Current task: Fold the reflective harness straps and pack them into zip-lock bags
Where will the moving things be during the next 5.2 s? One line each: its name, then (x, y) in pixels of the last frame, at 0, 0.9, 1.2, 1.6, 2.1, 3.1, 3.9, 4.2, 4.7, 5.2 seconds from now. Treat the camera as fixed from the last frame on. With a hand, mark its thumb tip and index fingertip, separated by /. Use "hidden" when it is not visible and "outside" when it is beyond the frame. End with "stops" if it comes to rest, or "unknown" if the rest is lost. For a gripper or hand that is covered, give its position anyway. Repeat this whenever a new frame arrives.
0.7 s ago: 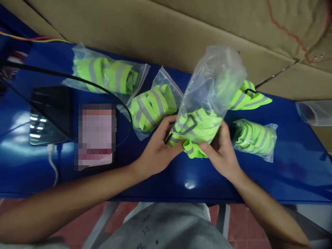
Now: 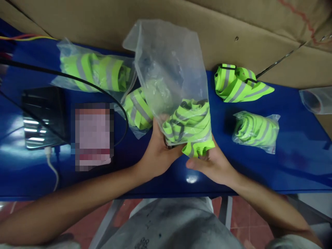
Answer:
clear zip-lock bag: (174, 83) (148, 94) (186, 112) (194, 111) (186, 113) (198, 120) (252, 146) (209, 152) (198, 156) (190, 164)
folded neon reflective harness: (189, 127) (181, 125) (197, 126) (199, 117) (186, 116) (196, 118) (251, 145) (209, 159) (197, 161) (188, 171)
left hand: (191, 143)/(176, 122) (191, 134)/(179, 110) (222, 140)/(213, 121) (215, 138)/(215, 131) (206, 133)/(207, 134) (213, 135)/(223, 144) (221, 153)/(240, 133) (200, 132)/(204, 126) (197, 135)/(183, 135) (198, 133)/(202, 140)
right hand: (184, 157)/(187, 127) (196, 143)/(206, 133) (217, 135)/(223, 130) (206, 136)/(221, 129) (190, 153)/(199, 128) (196, 149)/(196, 131) (289, 157)/(282, 109) (247, 136)/(229, 125) (220, 137)/(219, 139) (221, 153)/(217, 139)

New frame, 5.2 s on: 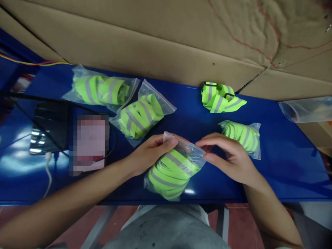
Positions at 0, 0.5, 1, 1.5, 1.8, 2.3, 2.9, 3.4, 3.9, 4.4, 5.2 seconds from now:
clear zip-lock bag: (174, 167) (174, 168) (176, 171) (178, 166) (177, 173) (175, 167) (171, 161) (170, 163) (173, 170) (174, 175) (177, 176)
folded neon reflective harness: (172, 174) (173, 175) (175, 176) (176, 173) (175, 180) (172, 175) (169, 167) (168, 168) (171, 175) (173, 179) (176, 182)
left hand: (181, 139)/(187, 145) (183, 143)/(187, 148) (184, 144)/(187, 149) (182, 142)/(188, 140) (187, 152)/(191, 150) (183, 145)/(188, 145) (169, 124)/(175, 136) (169, 125)/(175, 137) (174, 132)/(181, 145) (178, 138)/(185, 148) (185, 150)/(187, 143)
right hand: (202, 156)/(197, 143) (199, 152)/(198, 149) (204, 160)/(200, 161) (205, 151)/(194, 145) (198, 150)/(193, 141) (200, 146)/(196, 150) (200, 151)/(202, 153) (199, 153)/(199, 153) (196, 154)/(198, 155) (193, 155)/(194, 156) (191, 152)/(192, 154)

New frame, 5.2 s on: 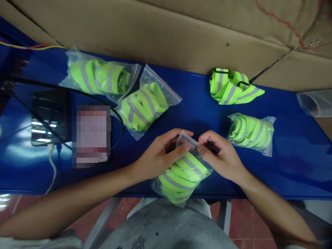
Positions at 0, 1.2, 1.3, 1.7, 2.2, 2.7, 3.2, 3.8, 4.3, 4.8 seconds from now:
clear zip-lock bag: (183, 170) (180, 179) (180, 178) (178, 170) (172, 140) (186, 132) (162, 81) (162, 74) stops
folded neon reflective harness: (182, 176) (180, 182) (180, 182) (178, 173) (171, 145) (185, 135) (162, 82) (163, 75) stops
neon reflective harness with black buckles: (233, 87) (233, 87) (233, 87) (233, 87) (233, 87) (233, 87) (233, 87) (233, 89) (214, 111) (203, 131)
zip-lock bag with rolled neon harness: (251, 133) (251, 133) (251, 133) (251, 133) (251, 133) (244, 132) (197, 122) (188, 66) stops
zip-lock bag with folded neon harness: (145, 106) (145, 106) (145, 106) (145, 106) (145, 106) (145, 106) (142, 109) (139, 94) stops
left hand: (192, 144)/(194, 137) (190, 147)/(190, 150) (190, 148)/(190, 149) (184, 134)/(186, 139) (147, 103)/(154, 113) (184, 140)/(187, 117) (161, 115)/(159, 84) (166, 125)/(167, 108) (197, 154)/(212, 139) (194, 166)/(197, 160)
right hand: (198, 147)/(199, 148) (192, 150)/(195, 153) (192, 150)/(193, 151) (196, 147)/(197, 146) (232, 129)/(229, 120) (243, 146)/(256, 119) (205, 136)/(204, 108) (242, 88)/(255, 49) (212, 135)/(205, 128) (219, 153)/(215, 141)

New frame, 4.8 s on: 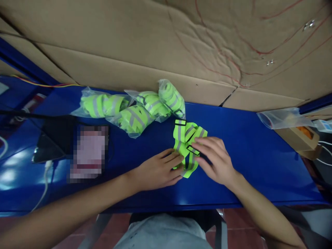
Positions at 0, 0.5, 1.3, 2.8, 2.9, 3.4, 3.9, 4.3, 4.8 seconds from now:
neon reflective harness with black buckles: (188, 145) (186, 154) (168, 154) (188, 147) (189, 148) (194, 153) (191, 149) (187, 149) (186, 152)
left hand: (180, 176)/(183, 170) (177, 201)/(176, 194) (184, 185)/(188, 162) (181, 178)/(185, 153) (181, 178)/(185, 153) (180, 171)/(186, 156) (179, 168)/(181, 149) (178, 163)/(181, 150) (176, 164)/(182, 155)
right hand: (196, 159)/(190, 149) (173, 187)/(168, 160) (188, 155)/(189, 138) (228, 127)/(238, 118) (234, 126)/(238, 127) (245, 124)/(245, 122) (242, 123)/(242, 138) (222, 141)/(216, 132) (207, 147)/(207, 138)

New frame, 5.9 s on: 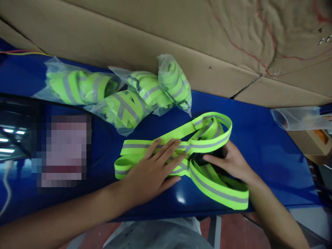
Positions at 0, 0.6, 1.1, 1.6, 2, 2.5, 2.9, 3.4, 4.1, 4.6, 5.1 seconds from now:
neon reflective harness with black buckles: (186, 154) (196, 152) (194, 153) (198, 150) (192, 149) (190, 147) (190, 146) (190, 145) (192, 141) stops
left hand: (181, 177)/(186, 155) (179, 176)/(186, 154) (178, 176)/(186, 154) (179, 177)/(186, 155) (178, 177)/(186, 155) (177, 171)/(187, 149) (178, 174)/(186, 151) (179, 171)/(182, 142) (178, 164)/(179, 136) stops
right hand: (204, 155)/(208, 136) (269, 137)/(249, 127) (267, 165)/(238, 145) (285, 147)/(278, 141) (258, 135)/(261, 136) (242, 131)/(257, 118) (248, 130)/(257, 122) (248, 128)/(275, 114) (210, 166)/(207, 147) (226, 167)/(224, 165) (221, 148)/(221, 144)

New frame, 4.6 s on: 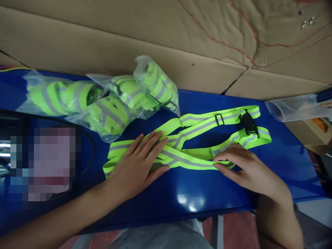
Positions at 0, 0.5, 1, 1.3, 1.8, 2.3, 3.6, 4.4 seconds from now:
neon reflective harness with black buckles: (183, 142) (183, 140) (183, 140) (182, 143) (185, 139) (185, 140) (189, 150) (183, 153)
left hand: (168, 166)/(168, 139) (168, 166)/(168, 140) (166, 165)/(168, 140) (166, 171)/(173, 154) (158, 174)/(170, 159) (160, 173)/(167, 160) (169, 188)/(160, 190) (163, 189)/(165, 186)
right hand: (218, 166)/(216, 165) (213, 147)/(214, 142) (216, 145)/(214, 140) (214, 149)/(210, 143) (165, 154)/(141, 153) (163, 152)/(143, 151) (160, 142)/(156, 131) (164, 145)/(153, 141)

